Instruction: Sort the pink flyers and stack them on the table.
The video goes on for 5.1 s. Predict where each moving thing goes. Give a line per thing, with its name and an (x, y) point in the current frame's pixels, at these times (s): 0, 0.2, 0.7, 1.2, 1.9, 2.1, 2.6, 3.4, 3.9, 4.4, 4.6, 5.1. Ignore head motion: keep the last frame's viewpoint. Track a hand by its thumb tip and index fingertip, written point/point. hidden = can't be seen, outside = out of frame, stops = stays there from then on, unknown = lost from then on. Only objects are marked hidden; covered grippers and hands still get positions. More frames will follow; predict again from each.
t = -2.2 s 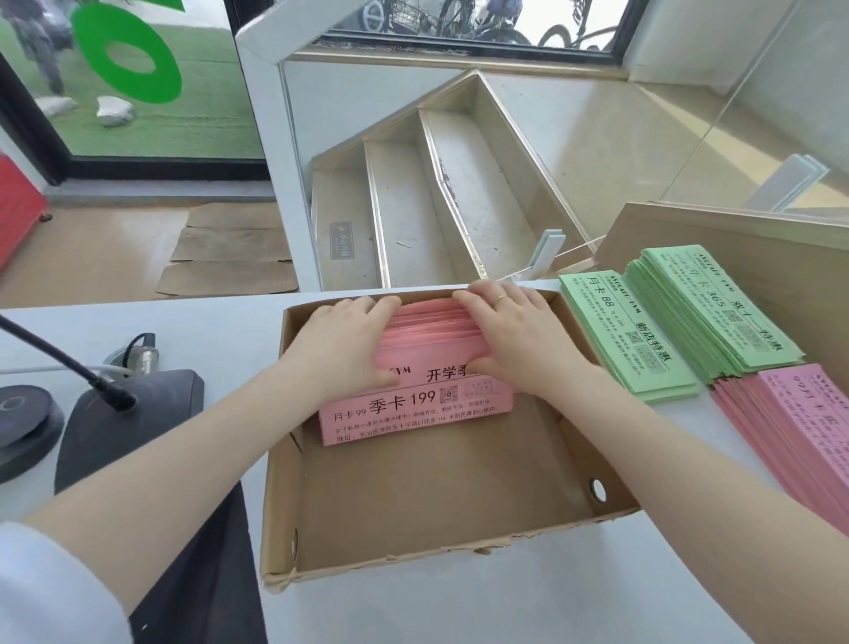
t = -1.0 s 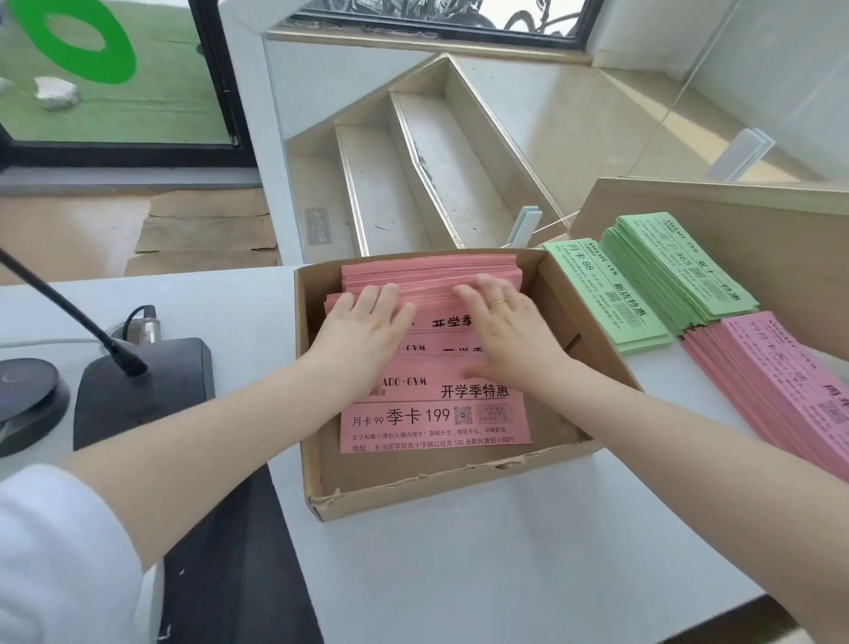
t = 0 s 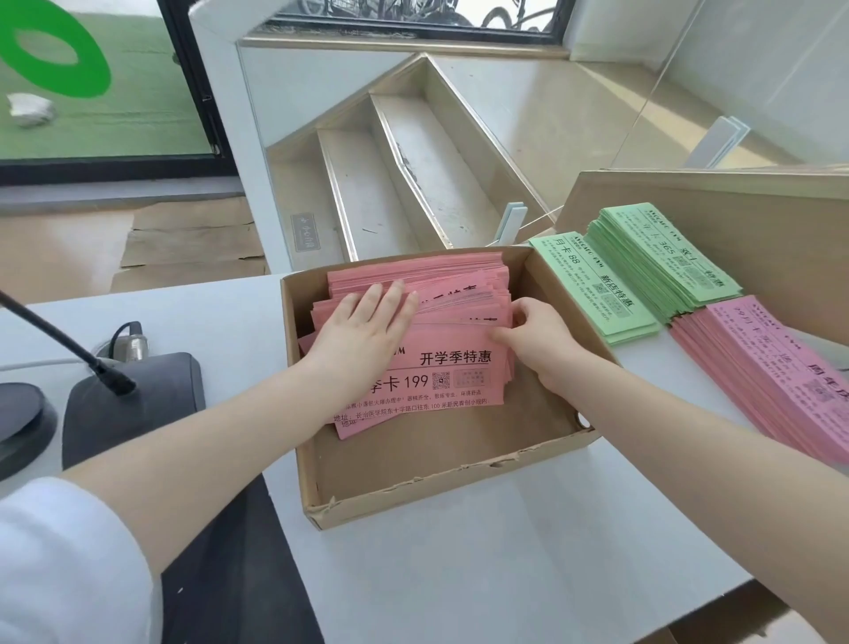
bundle of pink flyers (季卡 199): (418, 365) (419, 367) (556, 345) (587, 547) (587, 531) (577, 532) (627, 507) (696, 418) (692, 403) (690, 377) stops
left hand: (372, 339)/(414, 281) (368, 337)/(408, 268) (551, 421)/(459, 296) (563, 615)/(532, 577) (517, 539)/(513, 536) (569, 584)/(522, 547) (567, 557)/(553, 510) (658, 384)/(650, 371) (685, 392)/(679, 363) (731, 431)/(734, 399) (724, 454)/(749, 437) (412, 310)/(426, 284)
right hand: (487, 328)/(494, 316) (478, 344)/(478, 311) (707, 361)/(735, 302) (697, 547)/(696, 514) (668, 533)/(694, 471) (658, 538)/(680, 491) (728, 540)/(735, 492) (767, 466)/(758, 454) (778, 473)/(764, 468) (786, 449)/(798, 481) (726, 413)/(738, 434) (497, 296)/(488, 295)

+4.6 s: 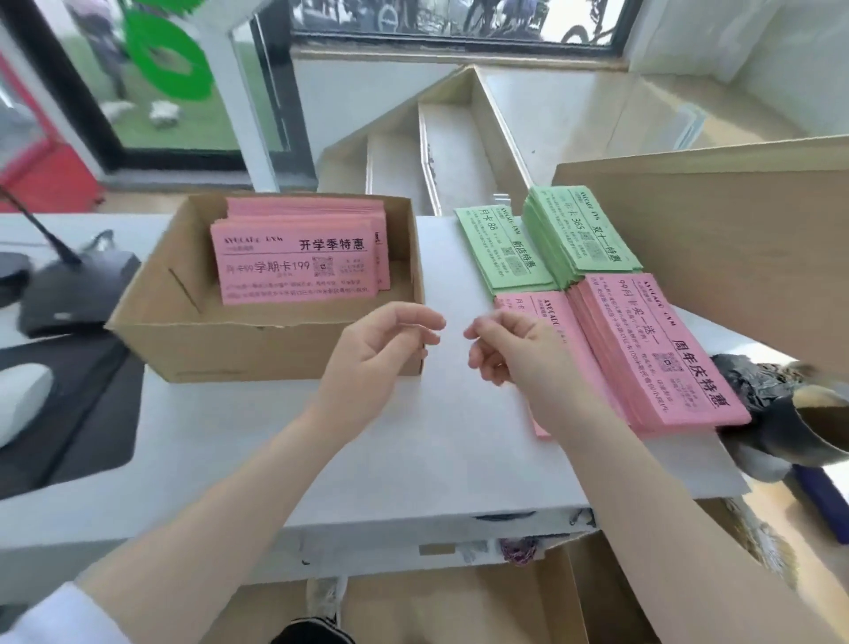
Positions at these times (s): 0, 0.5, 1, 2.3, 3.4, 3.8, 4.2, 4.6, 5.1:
bundle of pink flyers (学期卡 199): (295, 260) (302, 264) (307, 280) (291, 238) (344, 425) (424, 415) (535, 371) (546, 357) (553, 361)
left hand: (417, 335)/(444, 326) (263, 224)/(286, 209) (281, 243)/(299, 208) (198, 232)/(173, 214) (248, 441)/(255, 408) (323, 419)/(331, 398) (496, 355)/(493, 335) (512, 321)/(515, 295) (535, 340)/(511, 320)
right hand: (474, 325)/(468, 338) (349, 228)/(350, 230) (331, 259)/(341, 246) (339, 212)/(315, 190) (394, 441)/(395, 416) (482, 435)/(494, 393) (592, 417)/(603, 394) (591, 401)/(583, 396) (601, 411)/(577, 441)

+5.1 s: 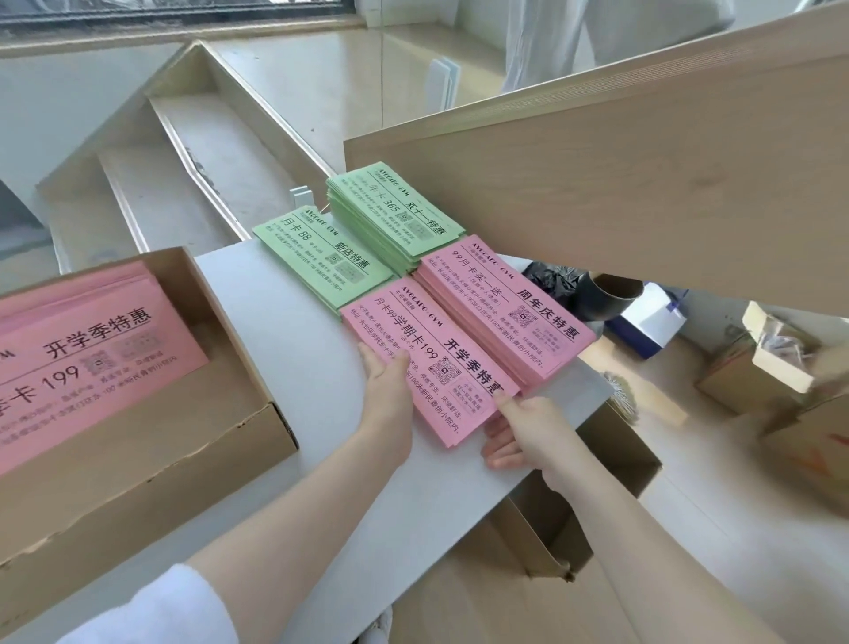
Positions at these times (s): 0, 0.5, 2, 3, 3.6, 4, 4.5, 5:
bundle of pink flyers (季卡 199): (80, 365) (80, 365) (78, 370) outside (226, 636) (195, 631) (179, 634) (228, 585)
left hand: (405, 349)/(371, 334) (396, 352)/(371, 340) outside outside outside outside outside outside
right hand: (493, 391)/(484, 427) (491, 400)/(487, 447) (123, 334)/(140, 308) (76, 409)/(28, 364) (318, 605)/(310, 542) (267, 609)/(237, 543) (256, 619)/(273, 577) (301, 568)/(289, 533)

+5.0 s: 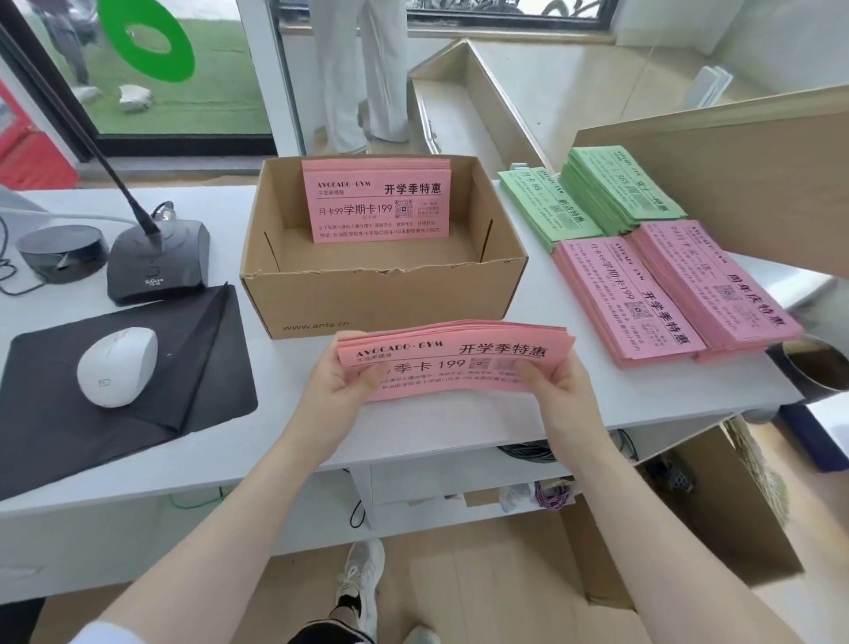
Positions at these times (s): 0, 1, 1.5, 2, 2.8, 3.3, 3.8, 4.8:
bundle of pink flyers (季卡 199): (454, 361) (626, 298) (622, 301) (618, 301) (638, 294) stops
bundle of pink flyers (学期卡 199): (378, 200) (378, 200) (378, 200) (378, 200) (378, 200) (379, 198) (388, 203) (446, 371)
left hand: (386, 364)/(384, 345) (581, 272)/(583, 257) (583, 253)/(593, 242) (615, 274)/(573, 259) (434, 172)/(448, 144) (324, 189)/(311, 178) (336, 206)/(337, 197) (368, 387)/(377, 374)
right hand: (512, 363)/(513, 338) (674, 333)/(678, 316) (677, 335)/(666, 348) (693, 332)/(671, 360) (487, 192)/(485, 198) (427, 196)/(447, 188) (419, 198)/(419, 184) (504, 361)/(515, 306)

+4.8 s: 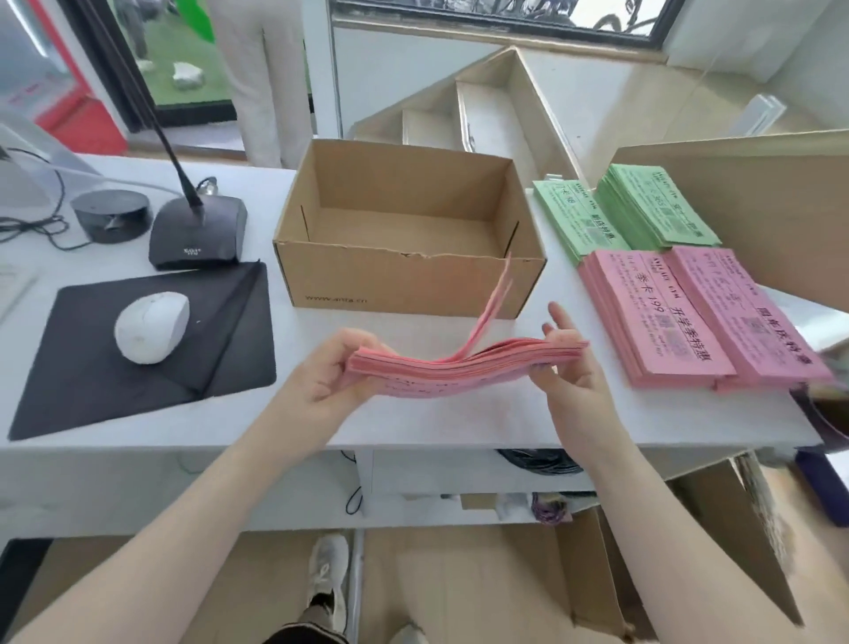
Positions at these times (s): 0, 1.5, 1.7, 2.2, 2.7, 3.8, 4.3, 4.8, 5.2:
bundle of pink flyers (学期卡 199): (462, 368) (421, 367) (421, 366) (453, 358) (648, 327) (630, 322) (628, 324) (632, 327) (631, 334)
stack of pink anniversary flyers (周年庆): (746, 312) (746, 312) (746, 312) (746, 312) (746, 312) (746, 312) (716, 323) (708, 327) (714, 335)
left hand: (386, 373)/(396, 360) (338, 354)/(336, 335) (348, 404)/(334, 331) (363, 347)/(375, 318) (583, 288)/(587, 276) (630, 283)/(603, 274) (639, 285)/(599, 258) (644, 280)/(605, 247) (649, 285)/(594, 250)
right hand: (519, 366)/(536, 312) (479, 372)/(492, 345) (470, 367)/(470, 349) (494, 375)/(497, 348) (698, 377)/(709, 346) (791, 327)/(772, 341) (744, 308)/(741, 308) (741, 299)/(767, 287) (688, 294)/(714, 269)

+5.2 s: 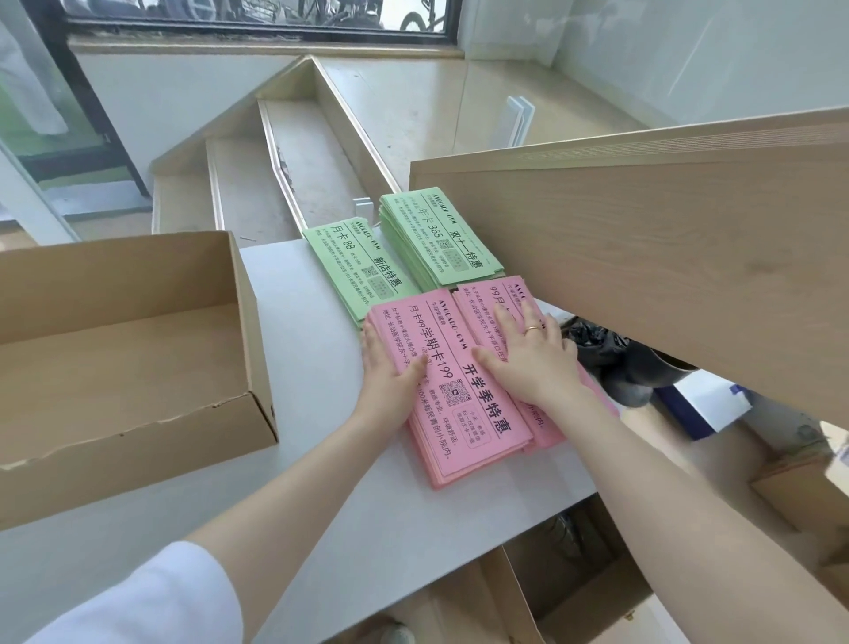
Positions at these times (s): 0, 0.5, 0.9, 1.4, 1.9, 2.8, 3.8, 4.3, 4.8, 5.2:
bundle of pink flyers (学期卡 199): (448, 385) (439, 402) (439, 402) (439, 402) (441, 400) (439, 376) (453, 395) stops
stack of pink anniversary flyers (周年庆): (531, 356) (527, 383) (527, 383) (527, 383) (529, 384) (512, 352) (516, 360) (520, 363) (511, 362) (516, 348)
left hand: (427, 351)/(370, 314) (342, 259)/(340, 253) (356, 248)/(316, 232) (371, 239)/(336, 216) (415, 335)/(393, 309) (494, 436)/(451, 411) (507, 352)/(481, 298) (513, 359)/(498, 303) (424, 321)/(418, 287) (442, 359)/(433, 337)
right hand: (475, 346)/(498, 304) (427, 240)/(443, 218) (399, 238)/(441, 197) (403, 225)/(434, 186) (482, 306)/(497, 291) (538, 457)/(516, 392) (523, 305)/(527, 304) (514, 309)/(512, 297) (456, 293)/(476, 241) (483, 324)/(498, 293)

